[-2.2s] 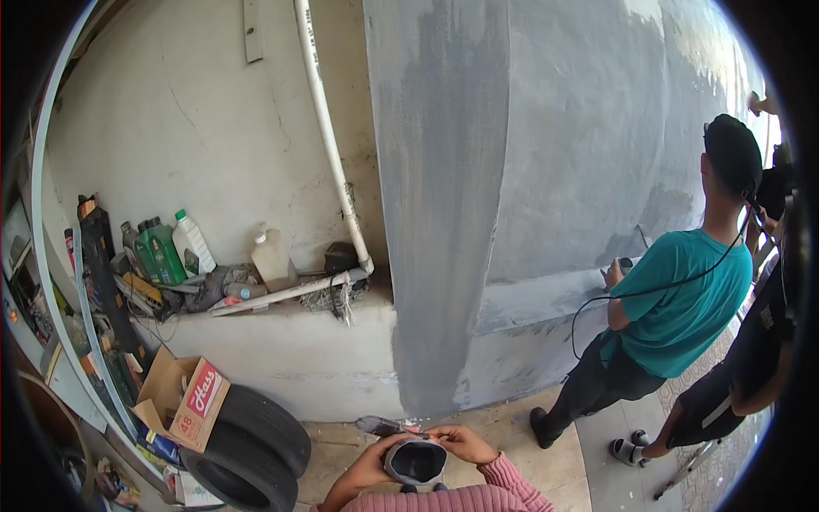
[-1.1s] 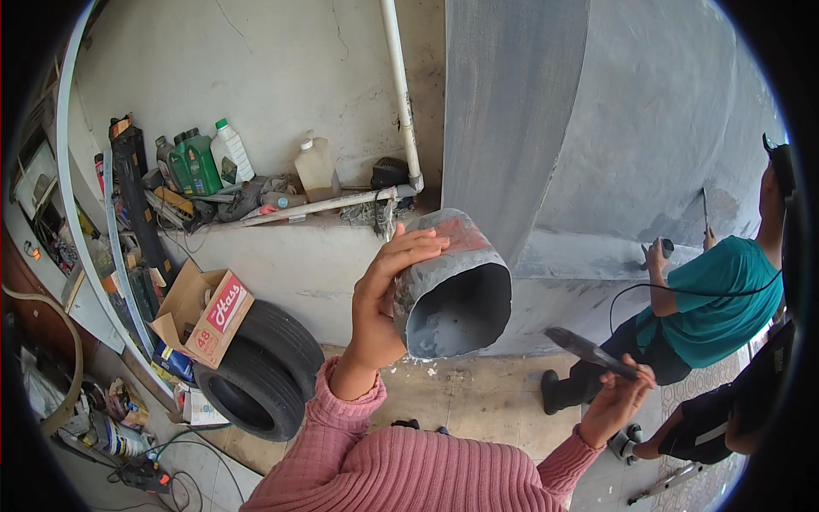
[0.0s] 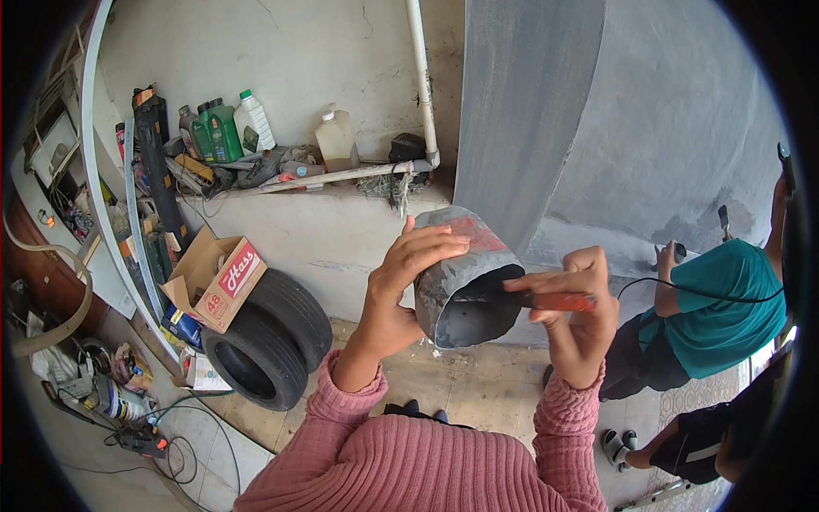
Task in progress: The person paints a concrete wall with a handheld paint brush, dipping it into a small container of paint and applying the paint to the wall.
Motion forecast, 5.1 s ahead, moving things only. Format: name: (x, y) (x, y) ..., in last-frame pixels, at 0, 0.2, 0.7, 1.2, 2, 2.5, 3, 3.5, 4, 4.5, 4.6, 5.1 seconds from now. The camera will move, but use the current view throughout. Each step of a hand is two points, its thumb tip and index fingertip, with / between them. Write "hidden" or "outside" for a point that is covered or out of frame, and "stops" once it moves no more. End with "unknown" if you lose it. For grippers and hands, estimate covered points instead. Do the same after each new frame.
small gray paint container: (467, 276) (478, 288) (483, 302) (481, 298) (488, 299) (449, 279) (401, 230) (403, 214) (411, 218) (401, 218) (401, 222) (388, 226)
paint brush with red-tipped handle: (518, 300) (549, 302) (508, 352) (552, 317) (542, 315) (545, 257) (611, 29) outside outside (594, 26) outside outside
left hand: (465, 301)/(458, 250) (477, 311)/(469, 262) (485, 328)/(471, 277) (484, 322)/(469, 271) (490, 324)/(480, 279) (454, 296)/(435, 253) (411, 244)/(384, 212) (412, 233)/(382, 193) (421, 236)/(394, 197) (410, 231)/(386, 201) (411, 239)/(384, 202) (401, 237)/(375, 208)
right hand: (522, 309)/(539, 293) (598, 298)/(599, 282) (496, 357)/(508, 332) (610, 310)/(614, 293) (600, 284)/(596, 276) (602, 250)/(590, 240) (640, 57)/(646, 53) outside unknown

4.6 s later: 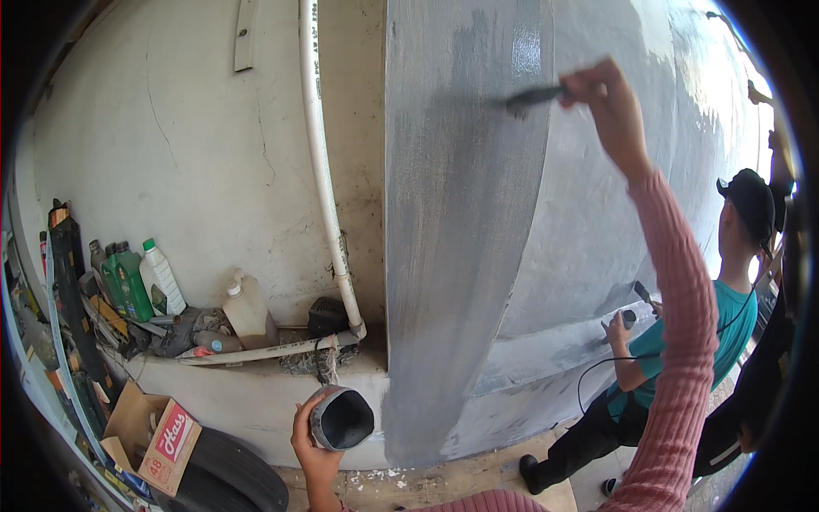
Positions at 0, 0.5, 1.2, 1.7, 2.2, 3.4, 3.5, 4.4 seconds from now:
small gray paint container: (340, 417) (328, 426) (338, 435) (342, 439) (323, 439) (337, 446) (335, 446) (323, 454)
paint brush with red-tipped handle: (540, 95) (549, 95) (550, 32) (551, 30) (516, 194) hidden hidden (542, 86)
left hand: (355, 432)/(317, 399) (345, 436)/(308, 407) (352, 445)/(316, 417) (354, 449)/(319, 421) (340, 450)/(296, 422) (351, 460)/(310, 429) (351, 461)/(310, 429) (340, 469)/(296, 438)
right hand: (572, 80)/(575, 80) (575, 105)/(578, 98) (578, 32)/(572, 26) (579, 16)/(581, 10) (539, 186)/(546, 179) outside outside (584, 92)/(582, 89)

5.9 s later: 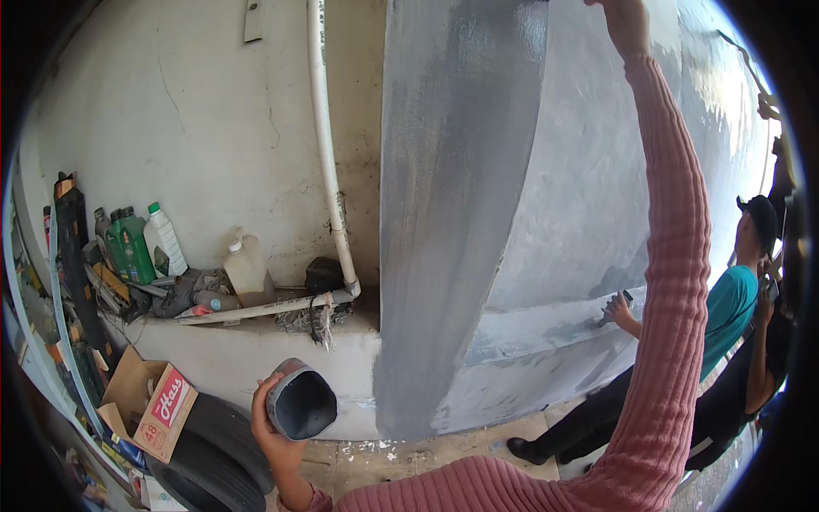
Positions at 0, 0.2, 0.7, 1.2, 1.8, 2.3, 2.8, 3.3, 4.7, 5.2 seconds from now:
small gray paint container: (301, 399) (301, 395) (301, 393) (300, 383) stops
paint brush with red-tipped handle: hidden (546, 138) outside (495, 102) (488, 15) outside (471, 193) hidden (501, 239) (501, 120)
left hand: (314, 414)/(272, 382) (314, 410)/(273, 378) (319, 406)/(280, 373) (320, 397)/(281, 365) (322, 390)/(281, 360) (317, 395)/(279, 367) (309, 397)/(271, 367) (311, 394)/(275, 362) (320, 395)/(282, 363) (317, 399)/(279, 363)
right hand: outside (568, 155)/(567, 149) outside (518, 70)/(525, 70) (509, 29)/(519, 26) outside (467, 234)/(483, 229) outside (537, 219)/(520, 226) (523, 160)/(523, 160)

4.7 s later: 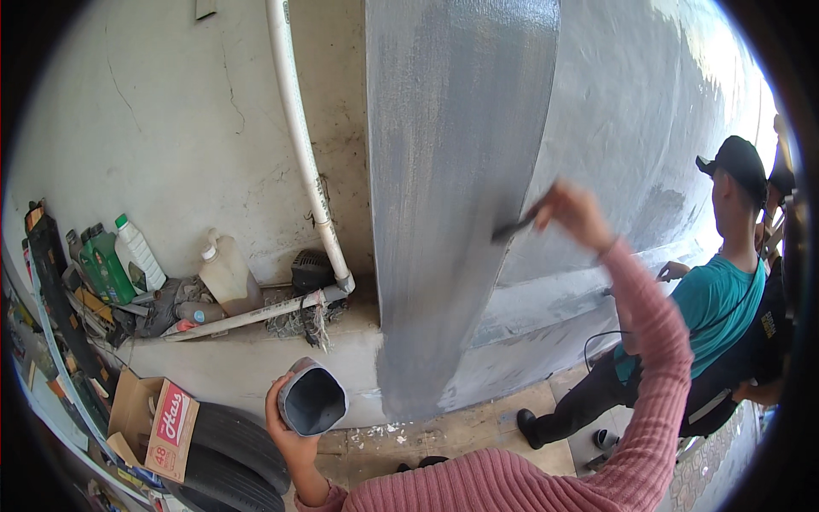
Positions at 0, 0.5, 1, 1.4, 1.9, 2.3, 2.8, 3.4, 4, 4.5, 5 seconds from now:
small gray paint container: (312, 398) (307, 400) (312, 396) (314, 398) (316, 401) (320, 406) (310, 398) (313, 394) (354, 378) (363, 370) (365, 378)
paint brush with red-tipped handle: (522, 223) (523, 84) (504, 23) (499, 114) (503, 94) outside (470, 134) (487, 166) outside (524, 168) (547, 57)
right hand: (563, 199)/(542, 207) (550, 133)/(552, 133) outside (517, 163)/(525, 158) (536, 58)/(531, 50) outside (514, 123)/(514, 115) (501, 223)/(510, 219) outside (532, 219)/(547, 212) (578, 46)/(574, 42)

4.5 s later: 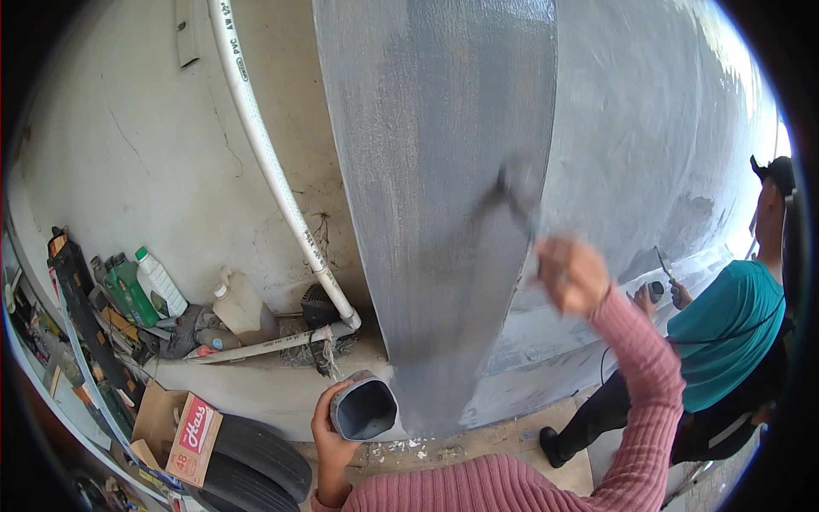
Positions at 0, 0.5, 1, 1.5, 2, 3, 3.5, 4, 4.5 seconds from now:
small gray paint container: (362, 406) (364, 413) (365, 420) (367, 426) (375, 428) (362, 444) (362, 449) (360, 459) (363, 449)
paint brush with red-tipped handle: (523, 210) (543, 76) (498, 274) (488, 344) (498, 324) (525, 262) (497, 330) (480, 407) (510, 338)
right hand: (532, 265)/(547, 261) (577, 59)/(574, 54) (498, 327)/(502, 323) (496, 348)/(493, 342) unknown

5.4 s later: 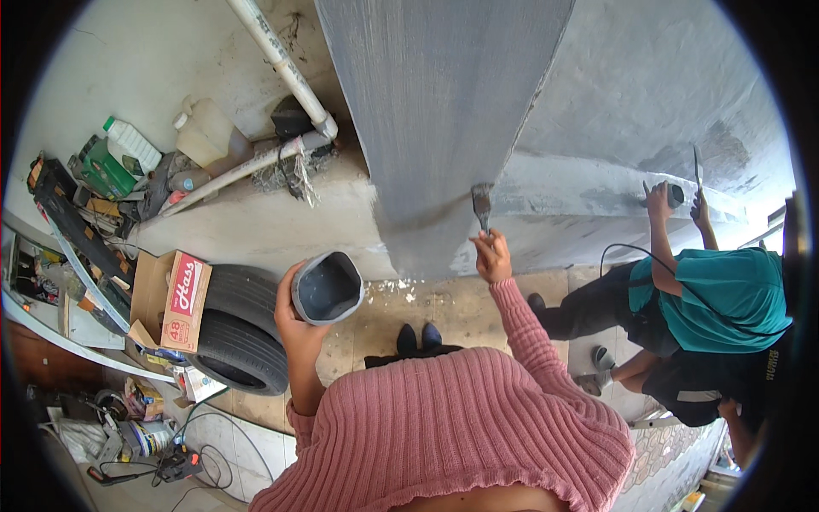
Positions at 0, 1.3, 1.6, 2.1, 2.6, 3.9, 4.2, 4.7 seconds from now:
small gray paint container: (326, 288) (389, 287) (375, 282) (393, 277) (416, 260) (319, 254) (338, 231) (411, 197)
paint brush with red-tipped handle: (482, 214) hidden hidden hidden (506, 280) (375, 279) (384, 268) (455, 222)
left hand: (346, 306)/(303, 265) (403, 311)/(369, 254) (395, 304)/(355, 254) (407, 302)/(365, 257) (427, 279)/(388, 230) (341, 268)/(295, 242) (361, 246)/(318, 219) (426, 220)/(388, 187)
right hand: (482, 247)/(474, 239) (470, 345)/(466, 349) (462, 325)/(467, 321) (486, 281)/(488, 274) (533, 291)/(530, 292) (381, 297)/(390, 274) (380, 287)/(387, 264) (458, 249)/(458, 225)

